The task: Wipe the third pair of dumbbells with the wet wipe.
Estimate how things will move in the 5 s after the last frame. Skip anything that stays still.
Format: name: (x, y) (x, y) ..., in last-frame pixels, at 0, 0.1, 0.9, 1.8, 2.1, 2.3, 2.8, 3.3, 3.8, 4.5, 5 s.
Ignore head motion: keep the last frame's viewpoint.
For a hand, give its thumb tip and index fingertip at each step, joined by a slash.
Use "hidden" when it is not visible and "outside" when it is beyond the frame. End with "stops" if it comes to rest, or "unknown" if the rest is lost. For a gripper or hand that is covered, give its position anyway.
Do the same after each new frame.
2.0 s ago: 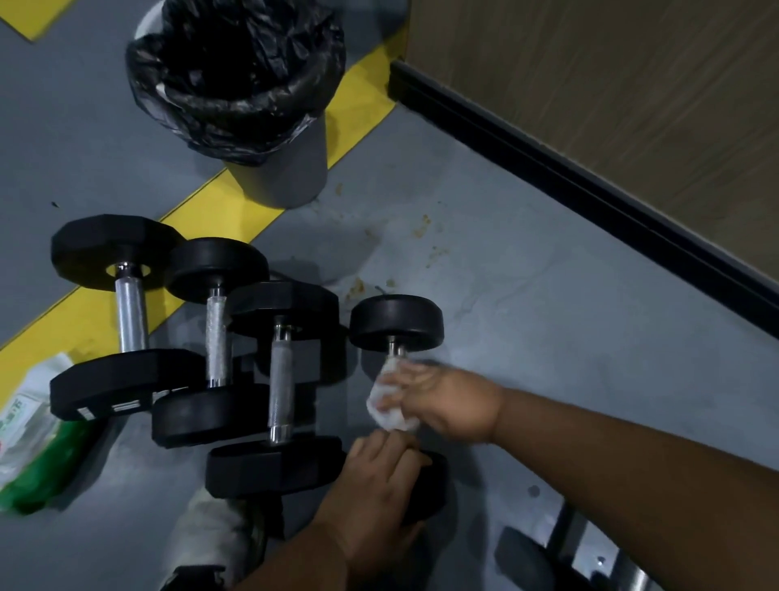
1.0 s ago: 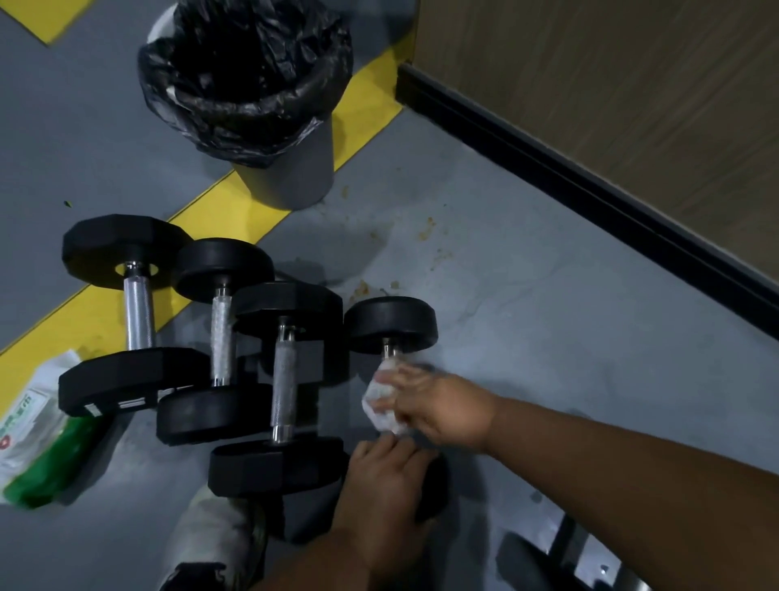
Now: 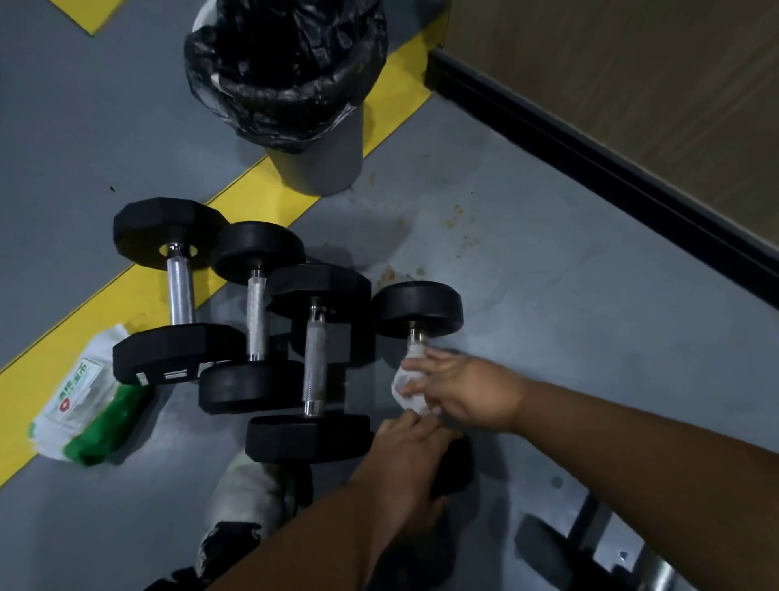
white wet wipe: (410, 386) (407, 363) (409, 388) (412, 368) (410, 391) (404, 369) (433, 374) (402, 400) (431, 354) (405, 365) (401, 400)
left hand: (447, 506)/(461, 439) (445, 511)/(453, 452) (458, 474)/(462, 457) (460, 497)/(463, 444) (458, 491)/(465, 442) (458, 496)/(466, 443) (456, 486)/(460, 448) (461, 485)/(467, 441) (461, 493)/(463, 441) stops
right hand: (431, 397)/(402, 385) (432, 370)/(399, 355) (431, 396)/(403, 385) (435, 377)/(403, 361) (433, 406)/(402, 387) (427, 379)/(400, 363) (458, 380)/(440, 371) (445, 404)/(422, 399) (435, 364)/(421, 348) (441, 385)/(416, 367) (445, 409)/(418, 406)

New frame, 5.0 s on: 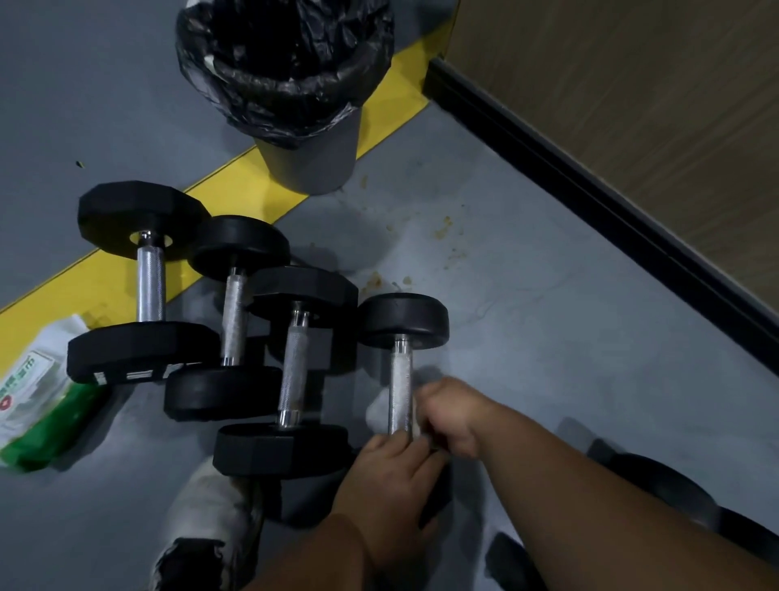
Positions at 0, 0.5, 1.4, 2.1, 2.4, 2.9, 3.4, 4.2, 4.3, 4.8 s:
white wet wipe: (382, 413) (419, 400) (388, 374) (416, 372) (386, 396) (389, 373) (386, 393) (389, 412) (391, 412) (391, 374)
left hand: (442, 518)/(447, 460) (446, 458)/(447, 428) (437, 501)/(437, 485) (443, 497)/(439, 475) (444, 499)/(443, 473) (438, 500)/(435, 473) (446, 514)/(440, 494) (440, 508)/(439, 467) (442, 487)/(439, 473) (445, 512)/(451, 469)
right hand: (427, 425)/(400, 420) (439, 409)/(414, 397) (423, 393)/(403, 370) (424, 387)/(406, 361) (431, 404)/(406, 386) (425, 391)/(410, 373) (429, 403)/(404, 393) (426, 420)/(401, 412) (435, 421)/(412, 415) (425, 388)/(409, 370)

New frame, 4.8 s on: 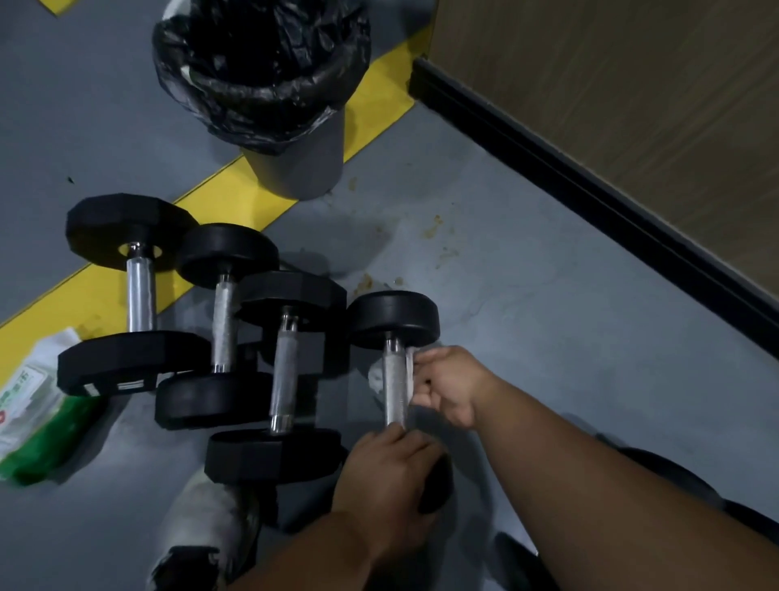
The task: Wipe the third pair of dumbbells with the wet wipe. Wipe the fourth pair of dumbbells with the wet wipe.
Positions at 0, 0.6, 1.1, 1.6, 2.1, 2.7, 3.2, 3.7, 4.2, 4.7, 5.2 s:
white wet wipe: (381, 375) (383, 415) (412, 397) (415, 392) (494, 404) outside (627, 555) (605, 536) (613, 514) (599, 554) (598, 554)
small round black dumbbell: hidden hidden hidden (640, 550) (640, 550) (640, 550) (613, 549) (609, 549) (609, 550) (612, 546) (608, 544)
left hand: (438, 513)/(443, 469) (436, 491)/(439, 465) (444, 507)/(446, 463) (436, 511)/(439, 479) (489, 502)/(482, 460) outside outside outside outside outside outside
right hand: (416, 388)/(399, 370) (414, 408)/(403, 410) (422, 398)/(411, 404) (421, 398)/(417, 409) (510, 433)/(493, 413) outside (638, 584)/(620, 578) (640, 575)/(613, 543) (653, 577)/(620, 530) outside/(597, 569) outside/(601, 565)

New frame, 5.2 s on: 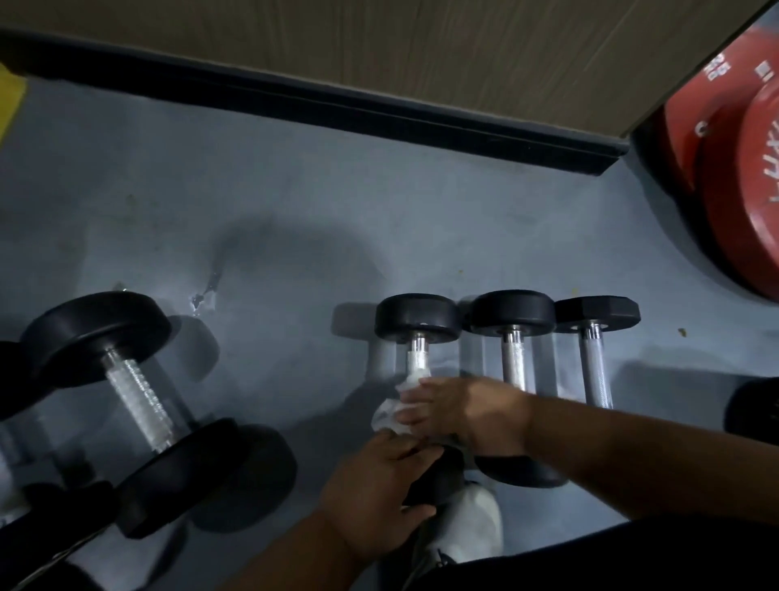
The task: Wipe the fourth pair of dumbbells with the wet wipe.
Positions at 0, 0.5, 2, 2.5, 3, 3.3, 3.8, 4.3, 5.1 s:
white wet wipe: (397, 408) (390, 362) (377, 357) (372, 400) (365, 404) (368, 392) (362, 403) (359, 388) (357, 369)
small round black dumbbell: (417, 390) (410, 392) (394, 391) (391, 389) (383, 388) (378, 388) stops
left hand: (434, 519)/(443, 448) (419, 523)/(427, 449) (380, 510)/(392, 442) (374, 512)/(384, 441) (365, 505)/(369, 439) (354, 508)/(356, 445) (354, 496)/(360, 438) (345, 499)/(346, 454) (361, 490)/(380, 426)
right hand: (435, 430)/(398, 415) (441, 378)/(396, 363) (441, 386)/(378, 356) (409, 432)/(367, 414) (417, 434)/(365, 423) (427, 428)/(367, 406) (422, 443)/(359, 424) (421, 423)/(354, 391) (428, 407)/(355, 376)

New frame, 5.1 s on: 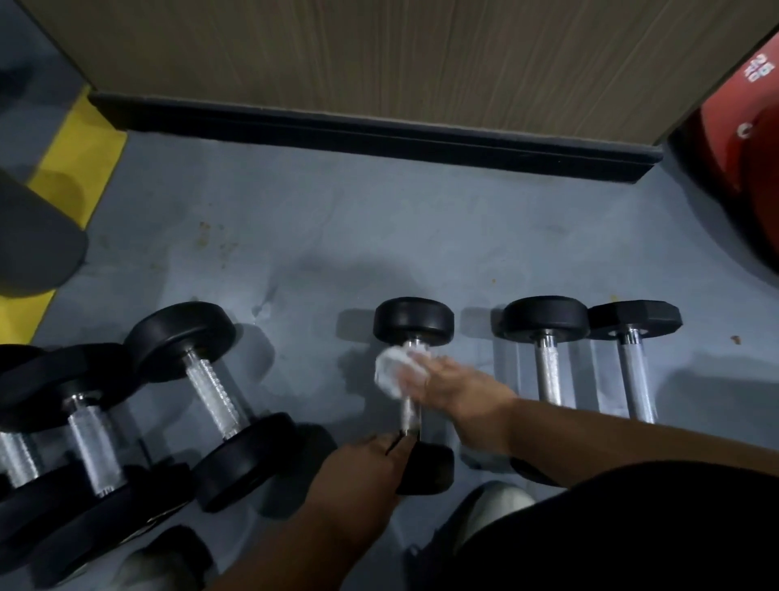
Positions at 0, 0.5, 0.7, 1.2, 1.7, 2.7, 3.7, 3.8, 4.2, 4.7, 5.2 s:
white wet wipe: (398, 370) (395, 406) (401, 361) (384, 399) (379, 390) (366, 391) (368, 388) (367, 384) (359, 356) (367, 387) (358, 393)
small round black dumbbell: (411, 391) (407, 390) (402, 391) (387, 388) (388, 387) (381, 389) (382, 389) (380, 390) stops
left hand: (403, 481)/(420, 424) (392, 512)/(409, 448) (387, 507)/(405, 443) (369, 483)/(385, 445) (387, 506)/(396, 444) (372, 487)/(385, 437) (372, 492)/(386, 432) (371, 481)/(384, 426) (366, 484)/(376, 432) (367, 478)/(376, 439) (365, 479)/(379, 433)
right hand: (466, 408)/(396, 375) (460, 443)/(396, 426) (470, 407)/(403, 370) (450, 442)/(387, 404) (440, 423)/(379, 394) (423, 431)/(360, 402) (436, 412)/(368, 398) (443, 406)/(368, 394) (410, 402)/(353, 363) (414, 436)/(357, 392) (421, 434)/(349, 398)

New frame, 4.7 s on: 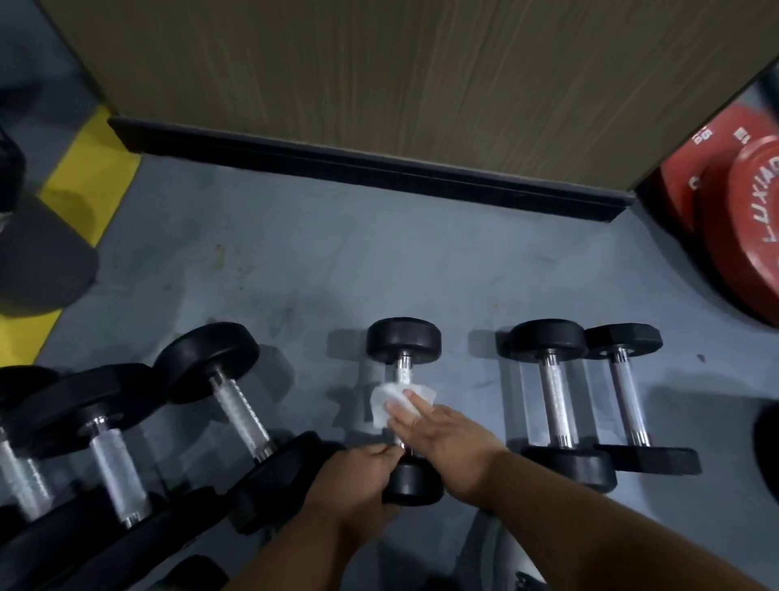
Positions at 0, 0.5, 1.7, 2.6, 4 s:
white wet wipe: (396, 403) (387, 409) (386, 421) (383, 370) (400, 397)
left hand: (403, 490)/(406, 453) (398, 492)/(407, 447) (400, 510)/(405, 441) (392, 499)/(396, 452) (387, 491)/(403, 440)
right hand: (440, 450)/(388, 408) (447, 447)/(380, 414) (440, 435)/(385, 425) (424, 396)/(385, 382) (411, 391)/(407, 400)

